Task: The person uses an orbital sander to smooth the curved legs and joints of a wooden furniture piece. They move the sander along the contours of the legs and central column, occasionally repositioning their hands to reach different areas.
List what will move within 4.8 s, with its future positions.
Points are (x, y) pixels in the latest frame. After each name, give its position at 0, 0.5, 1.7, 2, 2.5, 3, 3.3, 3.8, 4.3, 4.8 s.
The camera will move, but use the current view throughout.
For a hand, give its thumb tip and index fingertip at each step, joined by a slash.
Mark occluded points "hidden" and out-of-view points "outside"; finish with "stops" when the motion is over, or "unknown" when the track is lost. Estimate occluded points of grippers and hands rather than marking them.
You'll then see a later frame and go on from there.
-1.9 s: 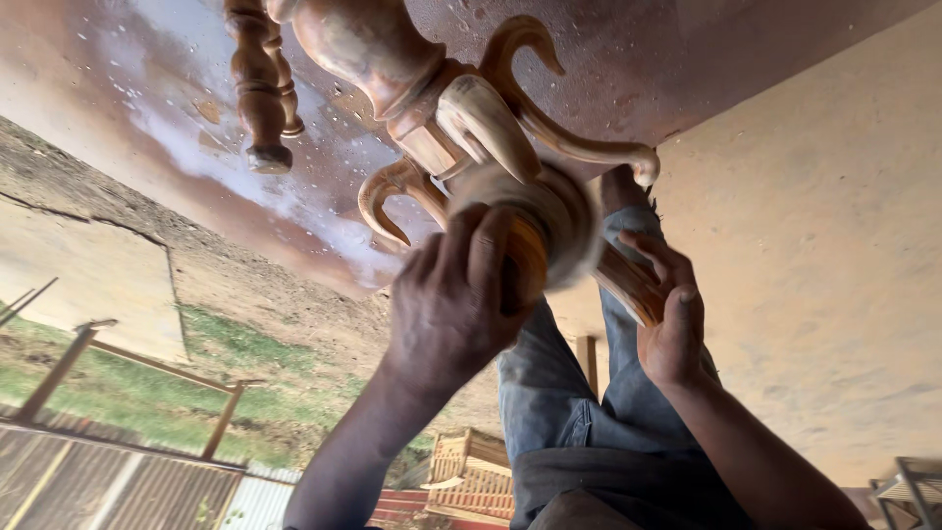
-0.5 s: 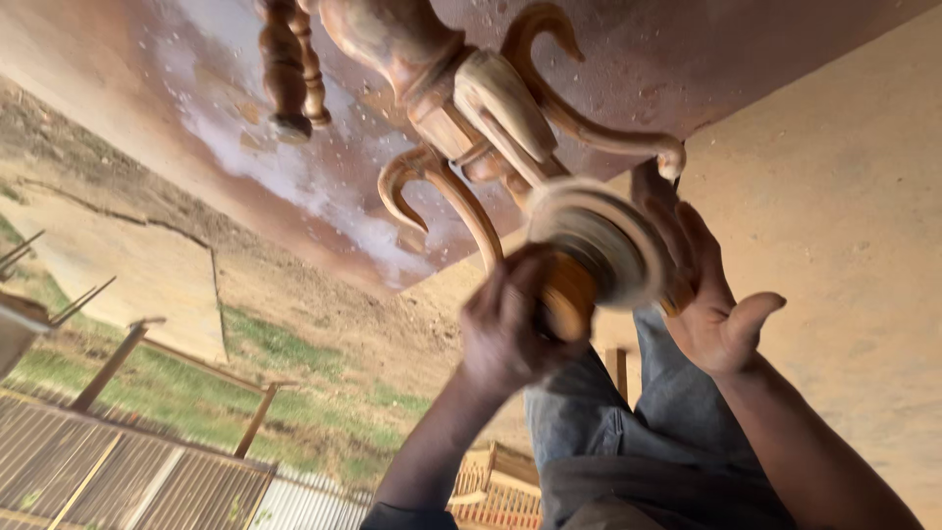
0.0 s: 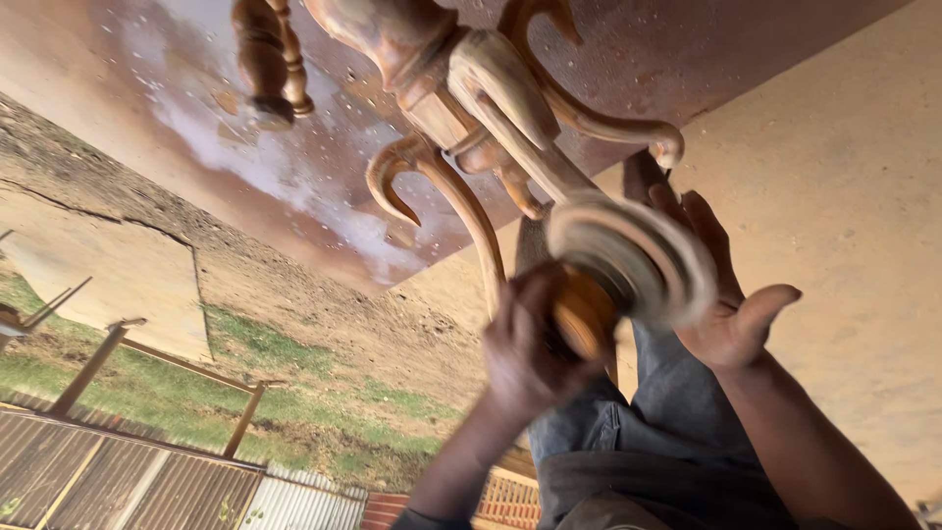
orange and grey orbital sander: (606, 290) (585, 269) (842, 342) (784, 321) (761, 327) (736, 364) (723, 334) (770, 232) (731, 346) (739, 325)
carved wooden stand with curved legs: (468, 118) (476, 123) (481, 135) (469, 135) (495, 131) (492, 140) (484, 146) (481, 147) (485, 159) (490, 165)
left hand: (615, 318)/(549, 259) (591, 300)/(556, 244) (706, 440)/(722, 408) (596, 189)/(605, 170) (638, 170)/(620, 170) (624, 175)/(609, 171) (601, 184)/(587, 184) (590, 180)/(579, 178) (600, 180)/(581, 183) (614, 172)/(602, 168)
right hand: (799, 293)/(692, 201) (823, 283)/(683, 195) (816, 387)/(936, 321) (802, 373)/(857, 268) (762, 379)/(809, 278) (704, 379)/(806, 353) (708, 351)/(793, 310) (831, 262)/(758, 178) (718, 376)/(797, 327) (733, 355)/(775, 278)

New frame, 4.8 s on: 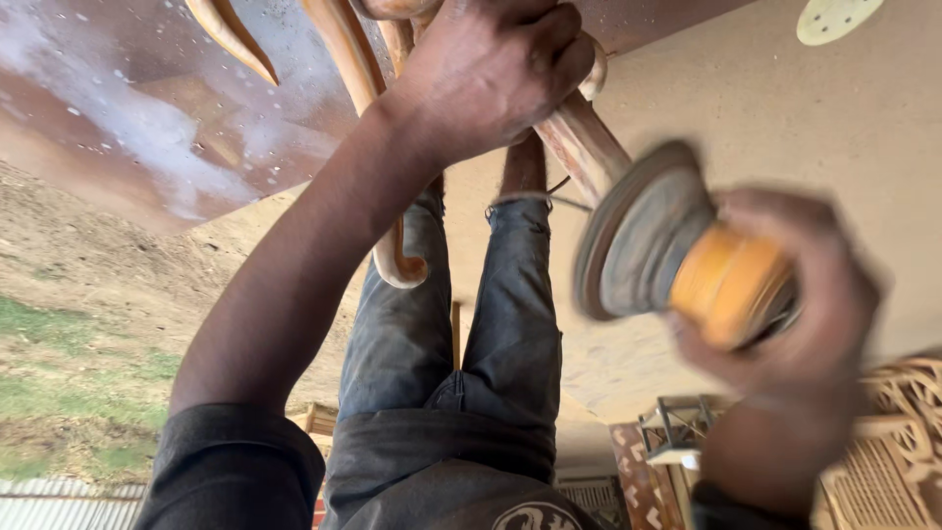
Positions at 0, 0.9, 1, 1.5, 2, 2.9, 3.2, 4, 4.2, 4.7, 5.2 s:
orange and grey orbital sander: (684, 262) (682, 324) (673, 311) (721, 266) (648, 306) (629, 329) (688, 293) (665, 306) (635, 282) (698, 303) (729, 236)
carved wooden stand with curved legs: (397, 15) (409, 19) (406, 12) (426, 32) outside (514, 58) stops
left hand: (552, 74)/(540, 64) (559, 87)/(560, 61) (560, 89)/(559, 66) (575, 96)/(562, 85) (577, 96)/(581, 52) (672, 439)/(620, 370) (764, 435)/(730, 350) (697, 399)/(673, 326) (641, 358)/(624, 299) (713, 437)/(649, 334) (765, 427)/(657, 290)
right hand: (669, 296)/(735, 208) (670, 351)/(763, 310) (668, 340)/(754, 292) (713, 304)/(792, 226) (649, 336)/(702, 276) (626, 437)/(664, 397) (722, 395)/(785, 320) (670, 372)/(725, 314) (643, 335)/(665, 290) (706, 428)/(779, 350) (760, 398)/outside

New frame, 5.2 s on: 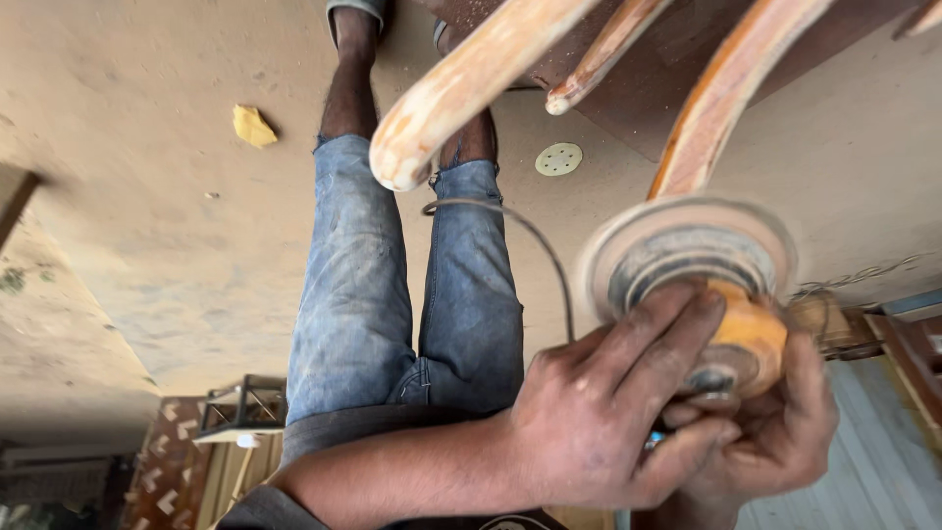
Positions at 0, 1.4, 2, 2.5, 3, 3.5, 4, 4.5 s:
orange and grey orbital sander: (704, 302) (656, 337) (607, 337) (540, 305) (554, 193) (616, 96) (715, 10) (722, 28)
carved wooden stand with curved legs: (618, 32) (618, 32) (618, 32) (618, 32) (618, 32) (618, 32) outside outside
left hand: (687, 432)/(667, 320) (655, 449)/(660, 363) (592, 431)/(613, 369) (542, 378)/(520, 278) (536, 183)/(548, 133) (586, 92)/(588, 66) outside outside
right hand: (665, 411)/(769, 355) (652, 449)/(750, 402) (593, 438)/(674, 403) (488, 387)/(553, 356) (795, 394)/(846, 374) outside outside outside

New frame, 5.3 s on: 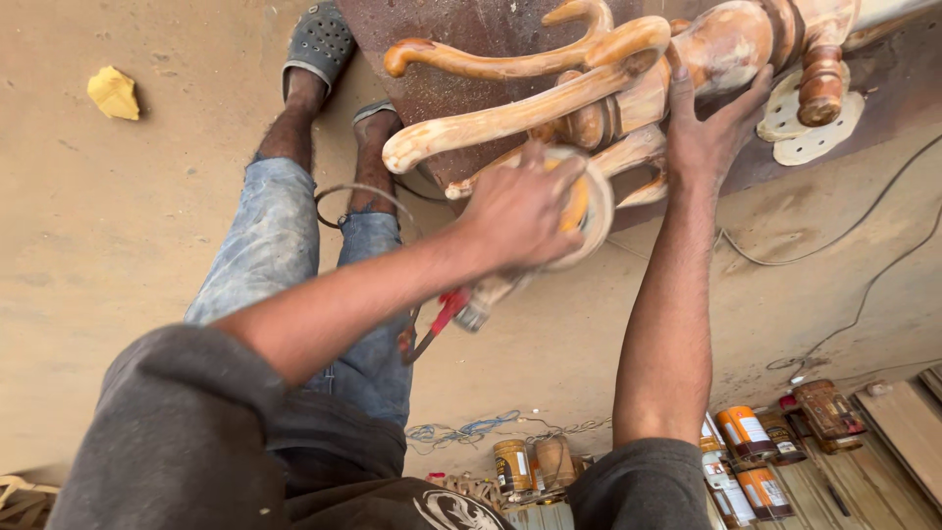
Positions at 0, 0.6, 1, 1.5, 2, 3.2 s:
orange and grey orbital sander: (567, 211) (477, 233) (542, 196) (524, 210) (542, 213) (537, 220)
carved wooden stand with curved legs: (633, 103) (637, 109) (635, 109) (638, 107) (641, 113) (642, 126)
left hand: (575, 236)/(575, 152) (486, 218)/(476, 171) (546, 186)/(517, 157) (531, 194)/(521, 177) (522, 192)/(528, 183) (532, 262)/(532, 195)
right hand: (681, 78)/(774, 66) (685, 77)/(777, 69) (695, 85)/(781, 70) (710, 76)/(791, 65) (731, 112)/(802, 77) (737, 109)/(771, 93)

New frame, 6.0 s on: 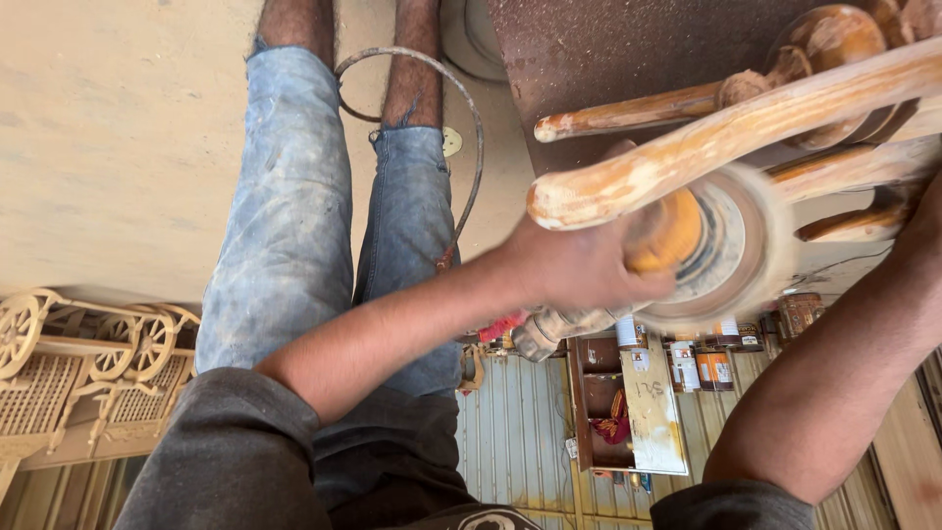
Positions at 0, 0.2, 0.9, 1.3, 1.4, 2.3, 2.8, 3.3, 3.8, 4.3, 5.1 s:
orange and grey orbital sander: (684, 243) (716, 239) (641, 377) (673, 392) (675, 415) (581, 217) (588, 240) (607, 383) (659, 356) (656, 333) (652, 320)
carved wooden stand with curved legs: (868, 88) (886, 75) (891, 96) (914, 126) (914, 126) (914, 126) (914, 126) (914, 126) (914, 126) (913, 111) (911, 117)
left hand: (674, 267)/(690, 158) (715, 254)/(743, 218) (656, 463)/(695, 422) (630, 453)/(710, 428) (622, 473)/(709, 444) (575, 231)/(580, 127) (585, 258)/(585, 157) (573, 436)/(604, 395) (636, 506)/(680, 456) (623, 179)/(644, 126) (617, 173)/(631, 135)
right hand: outside outside outside (937, 251)/(925, 204) (885, 379)/(887, 331) (539, 285)/(551, 255) (508, 263)/(516, 234) (487, 504)/(550, 504) (599, 379)/(693, 359) (625, 365)/(715, 315) (658, 348)/(708, 297)

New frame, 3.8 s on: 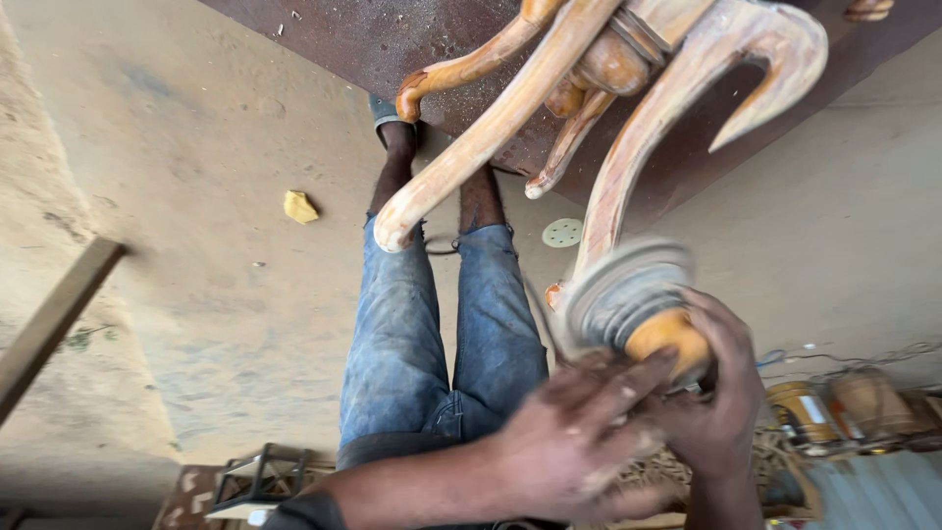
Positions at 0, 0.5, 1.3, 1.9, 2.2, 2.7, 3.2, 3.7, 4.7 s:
orange and grey orbital sander: (645, 317) (655, 299) (691, 293) (651, 309) (632, 301) (624, 346) (689, 285) (706, 267) (688, 254)
carved wooden stand with curved legs: (648, 32) (654, 17) (660, 20) (648, 35) (659, 10) (674, 8) (687, 14) outside outside
left hand: (672, 484)/(680, 408) (476, 194)/(440, 163) (471, 192)/(444, 171) (473, 187)/(443, 166) (492, 189)/(461, 157) (521, 182)/(487, 136) (531, 186)/(500, 147) (563, 171)/(523, 128) (622, 126)/(539, 98)
right hand: (626, 365)/(701, 310) (647, 342)/(700, 256) (707, 319)/(744, 244) (654, 350)/(682, 262) (645, 375)/(641, 274) (647, 392)/(648, 315) (697, 352)/(712, 255) (742, 313)/(732, 204) (668, 216)/(610, 127)

